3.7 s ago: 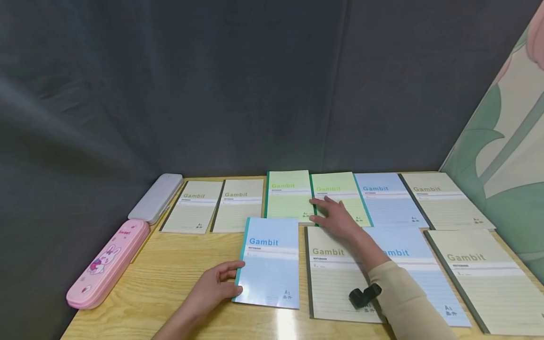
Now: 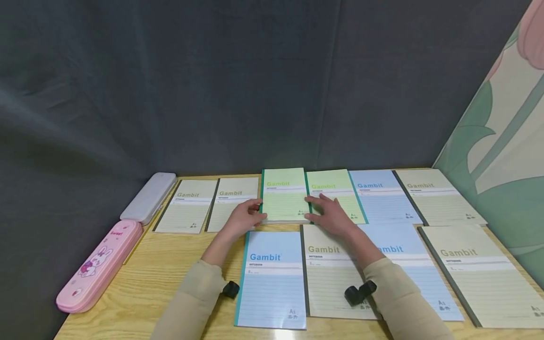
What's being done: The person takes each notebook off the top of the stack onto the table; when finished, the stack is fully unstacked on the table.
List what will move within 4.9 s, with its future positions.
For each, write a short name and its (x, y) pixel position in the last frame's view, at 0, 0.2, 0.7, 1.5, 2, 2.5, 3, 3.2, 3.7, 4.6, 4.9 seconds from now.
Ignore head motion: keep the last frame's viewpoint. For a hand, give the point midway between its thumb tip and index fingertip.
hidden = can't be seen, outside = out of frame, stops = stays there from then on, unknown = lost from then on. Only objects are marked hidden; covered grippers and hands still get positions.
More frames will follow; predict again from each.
green Gambit A5 notebook: (285, 194) (285, 194) (284, 193) (279, 200) (260, 214) (253, 230) (238, 246) (233, 253) (221, 268) (211, 279) (212, 279)
left hand: (271, 208) (270, 210) (271, 212) (264, 212) (247, 225) (237, 245) (221, 264) (214, 271) (200, 287) (189, 298) (188, 298)

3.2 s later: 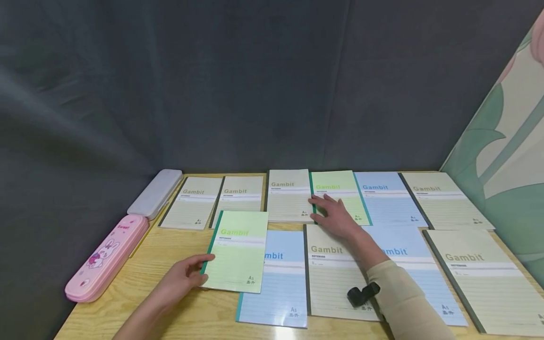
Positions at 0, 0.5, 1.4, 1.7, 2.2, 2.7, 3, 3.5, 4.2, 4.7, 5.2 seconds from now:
green Gambit A5 notebook: (236, 250) (224, 265) (215, 275) stops
left hand: (217, 268) (203, 283) (192, 293) (191, 293) (190, 292) (195, 294) (198, 297) (213, 271) (246, 237) (262, 222) (267, 213)

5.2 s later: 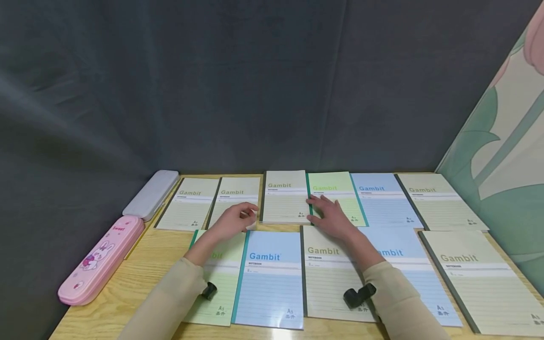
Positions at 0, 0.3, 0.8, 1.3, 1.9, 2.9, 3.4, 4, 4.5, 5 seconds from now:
beige Gambit A5 notebook: (286, 195) (286, 195) (286, 195) (286, 195) (285, 195) (259, 203) (237, 219) (207, 242) (187, 257) (171, 266)
left hand: (264, 214) (268, 209) (270, 204) (274, 209) (274, 208) (246, 213) (220, 230) (186, 257) (162, 274) (144, 285)

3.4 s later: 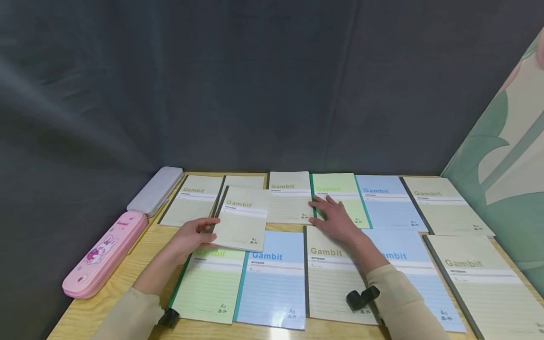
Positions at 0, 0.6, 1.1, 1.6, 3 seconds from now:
beige Gambit A5 notebook: (241, 217) (210, 240) (190, 254) (174, 263) (154, 269)
left hand: (224, 229) (189, 255) (165, 270) (147, 281) (128, 288)

